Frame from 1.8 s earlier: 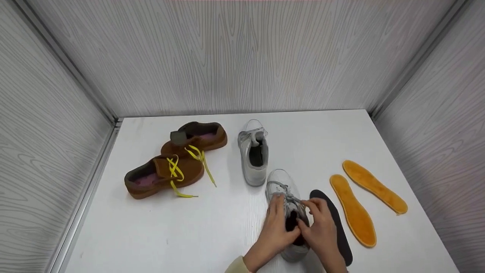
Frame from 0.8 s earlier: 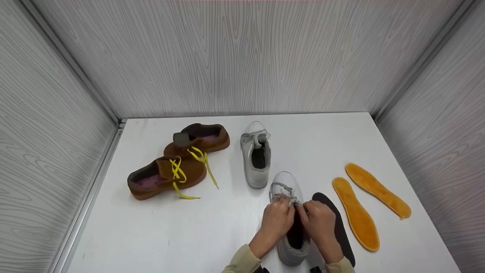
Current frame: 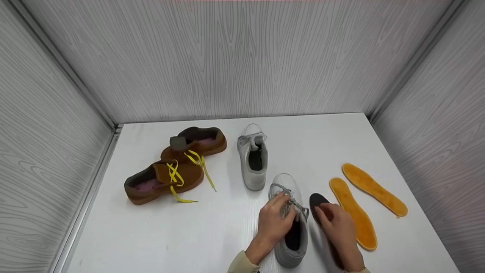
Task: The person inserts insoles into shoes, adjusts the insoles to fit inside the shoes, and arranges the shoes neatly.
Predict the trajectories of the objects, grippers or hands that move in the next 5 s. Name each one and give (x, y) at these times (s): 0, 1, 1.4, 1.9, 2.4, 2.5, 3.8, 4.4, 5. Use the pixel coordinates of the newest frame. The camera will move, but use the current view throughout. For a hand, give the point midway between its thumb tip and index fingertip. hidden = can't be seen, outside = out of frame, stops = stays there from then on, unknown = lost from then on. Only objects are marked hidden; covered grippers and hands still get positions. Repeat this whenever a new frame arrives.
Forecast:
black insole: (330, 226) (332, 217) (324, 217) (299, 224) (313, 231) (313, 234) (297, 239) (293, 234) (291, 240)
left hand: (289, 197) (309, 199) (301, 185) (293, 187) (286, 187) (287, 193) (288, 199) stops
right hand: (314, 204) (328, 212) (318, 209) (292, 211) (301, 216) (302, 222) (287, 245) (290, 242) (284, 247)

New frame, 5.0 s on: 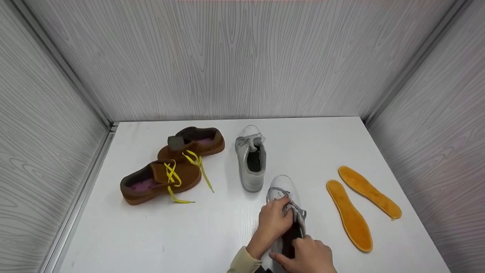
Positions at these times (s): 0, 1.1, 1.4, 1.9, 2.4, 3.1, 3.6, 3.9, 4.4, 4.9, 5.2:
left hand: (289, 202) (288, 202) (287, 202) (286, 201) (285, 201) (287, 201) (286, 200) (287, 200) (286, 200) (286, 201) (280, 214)
right hand: (283, 249) (282, 243) (289, 244) (279, 226) (283, 240) (285, 233) (282, 229) (282, 232) (280, 228) (282, 226) (297, 218)

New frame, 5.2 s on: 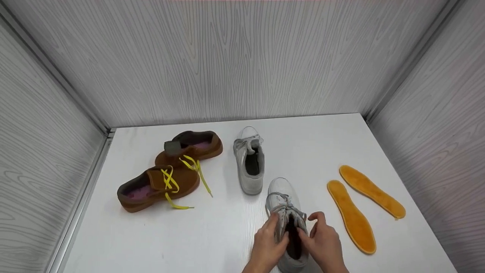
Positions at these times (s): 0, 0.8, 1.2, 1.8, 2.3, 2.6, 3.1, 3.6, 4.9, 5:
white sneaker: (287, 223) (289, 200) (285, 164) (276, 154) (276, 157) (275, 157) (275, 158) (274, 159) (275, 155) (275, 155)
left hand: (280, 217) (281, 202) (275, 177) (274, 173) (274, 174) (273, 176) (272, 175) (259, 169) (256, 176) (257, 175)
right hand: (298, 221) (298, 208) (295, 176) (285, 161) (283, 161) (282, 161) (281, 162) (281, 153) (261, 169) (262, 168)

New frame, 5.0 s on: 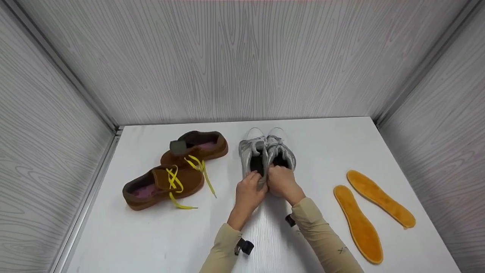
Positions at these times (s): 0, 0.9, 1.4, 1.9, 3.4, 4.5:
brown shoe with yellow laces: (163, 187) (163, 187) (163, 187) (163, 187) (160, 186) (200, 220)
left hand: (261, 178) (229, 182) (184, 183) (143, 185) (126, 186) (176, 238)
right hand: (267, 170) (266, 168) (252, 173) (216, 194) (170, 193) (221, 198)

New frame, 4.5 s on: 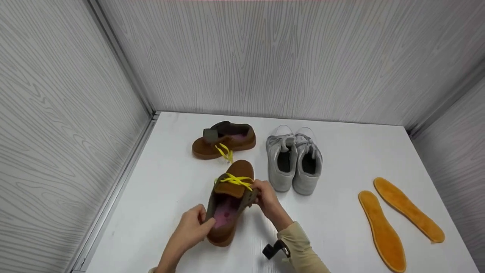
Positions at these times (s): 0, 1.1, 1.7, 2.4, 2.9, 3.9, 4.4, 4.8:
brown shoe with yellow laces: (230, 202) (270, 228) stops
left hand: (206, 216) (255, 240) (256, 221) (256, 223) (247, 214) (270, 189) (314, 191) (340, 207)
right hand: (249, 186) (282, 208) (282, 204) (289, 212) (294, 211) (346, 217) (382, 227) (380, 233)

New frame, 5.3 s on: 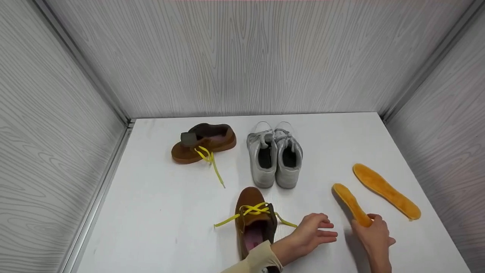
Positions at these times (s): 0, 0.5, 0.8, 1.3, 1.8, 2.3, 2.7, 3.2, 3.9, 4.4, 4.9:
orange fleece insole: (358, 212) (329, 201) (310, 205) (289, 198) (288, 203) (288, 200) (288, 203) (283, 213) (285, 239) (261, 250) (255, 260)
left hand: (325, 213) (314, 192) (305, 193) (274, 189) (276, 197) (273, 207) (287, 221) (288, 235) (251, 211) (250, 207) (249, 207)
right hand: (357, 215) (335, 205) (320, 205) (325, 191) (305, 191) (303, 181) (292, 170) (274, 186) (265, 214) (255, 250) (247, 232)

